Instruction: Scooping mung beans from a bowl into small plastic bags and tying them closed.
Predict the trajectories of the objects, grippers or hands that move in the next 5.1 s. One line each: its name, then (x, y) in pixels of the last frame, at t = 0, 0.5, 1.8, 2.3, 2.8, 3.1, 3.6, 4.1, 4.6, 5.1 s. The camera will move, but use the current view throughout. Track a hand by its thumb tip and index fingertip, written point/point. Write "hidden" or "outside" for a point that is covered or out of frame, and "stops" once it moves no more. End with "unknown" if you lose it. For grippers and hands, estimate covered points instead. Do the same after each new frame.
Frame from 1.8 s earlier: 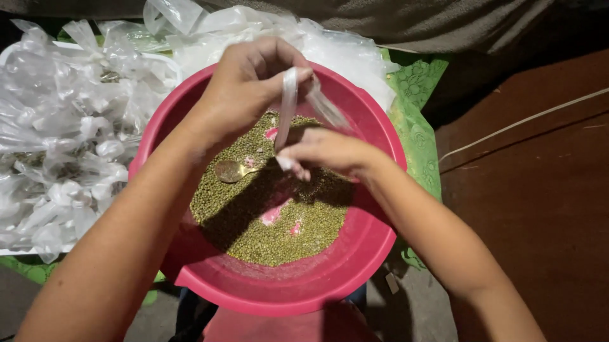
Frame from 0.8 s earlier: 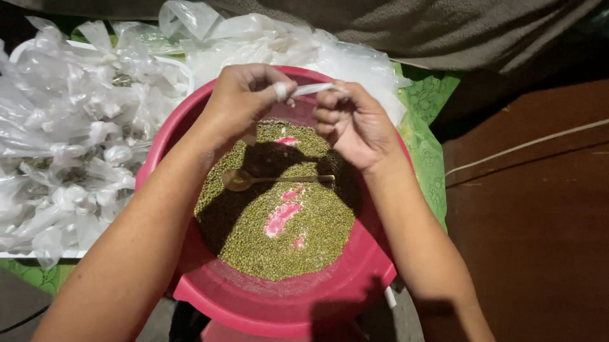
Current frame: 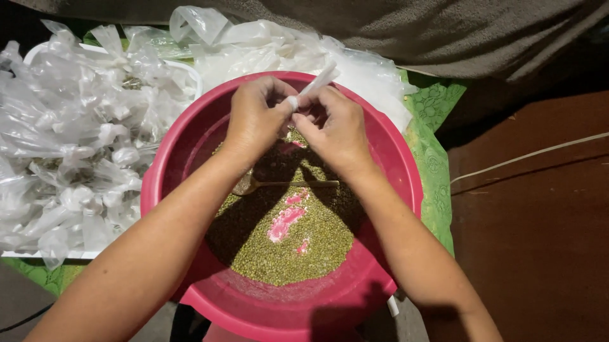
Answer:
gold metal spoon: (277, 184) (277, 184) (277, 184) (277, 184) (277, 184) (277, 184) (277, 184) (277, 184) (271, 180) (302, 146)
small clear plastic bag: (293, 103) (302, 106) (308, 100) (8, 160) hidden hidden hidden hidden hidden hidden
small clear plastic bag: hidden hidden hidden hidden hidden hidden (342, 53) (295, 48) (249, 90) (241, 130)
left hand: (293, 96)/(294, 94) (312, 110)/(315, 110) (302, 124)/(299, 114) outside/(17, 181) (143, 43)/outside (291, 108)/(280, 89) (282, 102)/(273, 84) (292, 34)/(286, 48) (263, 91)/(231, 69) (269, 117)/(256, 112)
right hand: (295, 118)/(301, 106) (311, 104)/(313, 102) (331, 97)/(331, 77) (336, 134)/(332, 111) (334, 68)/(325, 65) (358, 53)/(342, 57) (359, 56)/(358, 60) (304, 62)/(318, 59) (293, 185)/(291, 181) (316, 151)/(309, 143)

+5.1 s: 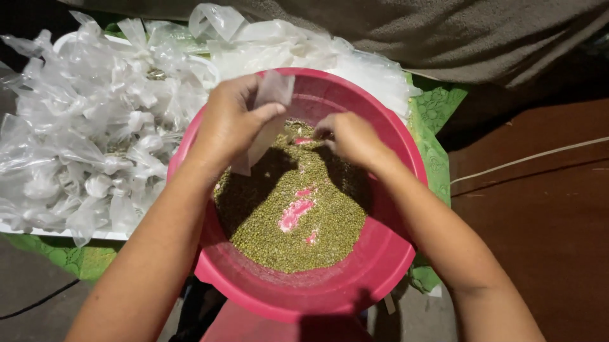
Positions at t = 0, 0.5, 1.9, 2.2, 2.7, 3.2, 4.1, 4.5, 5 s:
gold metal spoon: (314, 143) (368, 102) (362, 146) (344, 140) (362, 73) (318, 158) (313, 162) stops
small clear plastic bag: (262, 123) (283, 132) (277, 135) (276, 138) (281, 137) (280, 134) (282, 139) (299, 113) (334, 103)
left hand: (288, 113)/(277, 107) (303, 132)/(304, 107) (292, 115)/(297, 79) (297, 117)/(295, 77) (301, 117)/(289, 57) (299, 108)/(288, 54) (305, 114)/(298, 65) (312, 128)/(304, 71) (347, 125)/(343, 126)
right hand: (326, 148)/(319, 140) (406, 113)/(396, 107) (378, 147)/(375, 152) (361, 144)/(351, 142) (412, 87)/(396, 72) (347, 159)/(332, 145) (331, 90)/(331, 88) (320, 77)/(326, 75) (354, 70)/(356, 70)

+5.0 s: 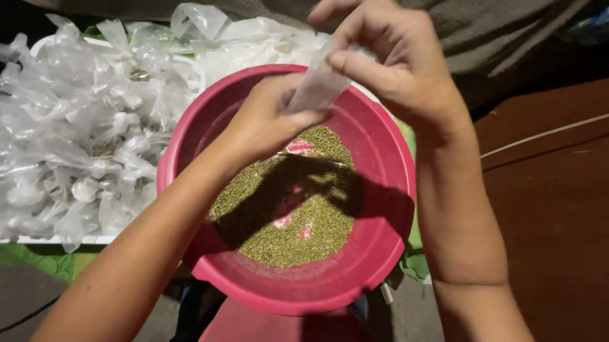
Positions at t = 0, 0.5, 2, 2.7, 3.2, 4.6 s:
small clear plastic bag: (315, 92) (328, 85) (300, 89) (307, 91) (305, 94) hidden
left hand: (330, 114)/(326, 115) (324, 118)/(320, 120) (309, 82)/(303, 79) (305, 87)/(309, 89) (310, 90)/(307, 98) (264, 113)/(253, 82)
right hand: (332, 57)/(334, 57) (325, 74)/(324, 96) (345, 74)/(346, 66) (312, 102)/(312, 98) (311, 104)/(310, 98) (375, 47)/(367, 41)

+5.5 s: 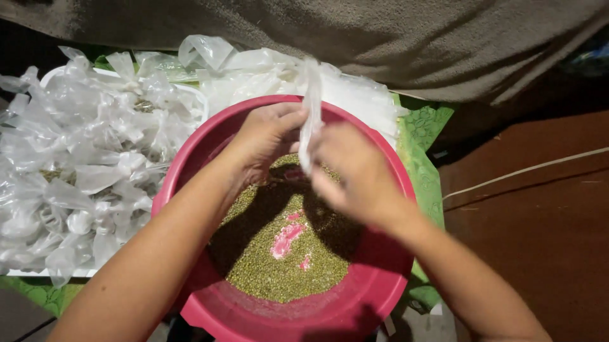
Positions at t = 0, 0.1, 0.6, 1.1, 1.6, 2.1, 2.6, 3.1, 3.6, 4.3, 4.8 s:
gold metal spoon: (288, 183) (288, 183) (288, 183) (288, 183) (288, 183) (288, 183) (288, 183) (288, 183) (311, 153) (367, 140) (364, 124)
small clear plastic bag: (310, 119) (303, 126) (277, 182) (332, 156) (354, 134) (292, 167) (286, 177) (268, 162) (249, 168) (262, 182) (267, 186)
left hand: (312, 110)/(312, 108) (307, 116)/(306, 109) (269, 90)/(294, 118) (338, 163)/(342, 152) (291, 159)/(292, 155) (288, 110)/(286, 77) (298, 132)/(304, 110) (283, 119)/(283, 117) (271, 124)/(264, 114) (297, 144)/(301, 126) (306, 159)/(315, 127)
right hand: (310, 167)/(314, 165) (304, 200)/(307, 197) (302, 203)/(303, 204) (343, 159)/(346, 153) (418, 128)/(425, 113) (324, 284)/(298, 266) (313, 135)/(312, 134) (301, 168)/(299, 164) (321, 162)/(320, 157) (389, 148)/(379, 145) (392, 130)/(382, 124)

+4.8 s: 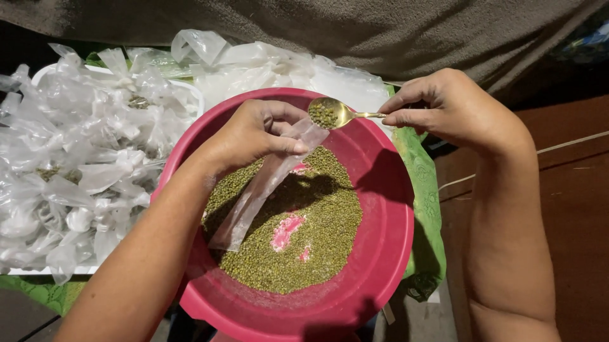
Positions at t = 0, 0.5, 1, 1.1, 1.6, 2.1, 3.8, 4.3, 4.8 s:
gold metal spoon: (360, 115) (370, 117) (374, 113) (372, 110) (361, 175) (342, 206) (289, 234) stops
small clear plastic bag: (265, 181) (261, 173) (263, 172) (263, 172) (265, 166) (261, 171) (326, 97) (316, 130) (337, 104)
left hand: (303, 153)/(311, 120) (305, 149)/(311, 108) (310, 148)/(313, 103) (311, 148)/(313, 101) (302, 137)/(296, 69) (306, 148)/(309, 81) (293, 162)/(306, 123) (335, 144)/(318, 84) (310, 130)/(315, 144)
right hand: (388, 121)/(378, 116) (398, 126)/(386, 118) (405, 119)/(397, 114) (400, 119)/(393, 111) (392, 174)/(391, 177) (361, 208)/(354, 210) (364, 69)/(363, 77) (336, 85)/(336, 88) (424, 34)/(430, 39)

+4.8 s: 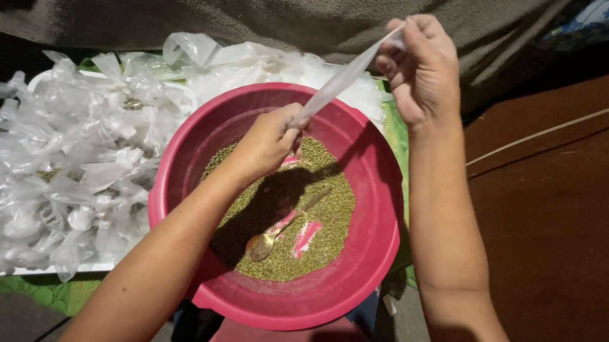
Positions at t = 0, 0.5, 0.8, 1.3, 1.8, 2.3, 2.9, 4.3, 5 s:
small clear plastic bag: (324, 97) (324, 119) (324, 102) (313, 113) (293, 120) (293, 111) (286, 107) (121, 110) hidden
left hand: (300, 124)/(305, 137) (316, 154)/(306, 157) (309, 133)/(307, 143) (296, 125)/(285, 134) (307, 116)/(309, 114) (295, 117)/(299, 100) (291, 99)/(289, 89) (136, 108)/(117, 89) (306, 77)/(320, 79)
right hand: (400, 26)/(406, 30) (319, 92)/(326, 93) (355, 89)/(335, 101) (349, 77)/(342, 93) (298, 119)/(298, 114) (322, 90)/(323, 74) (289, 117)/(289, 109) (321, 189)/(315, 162) (321, 241)/(314, 216)

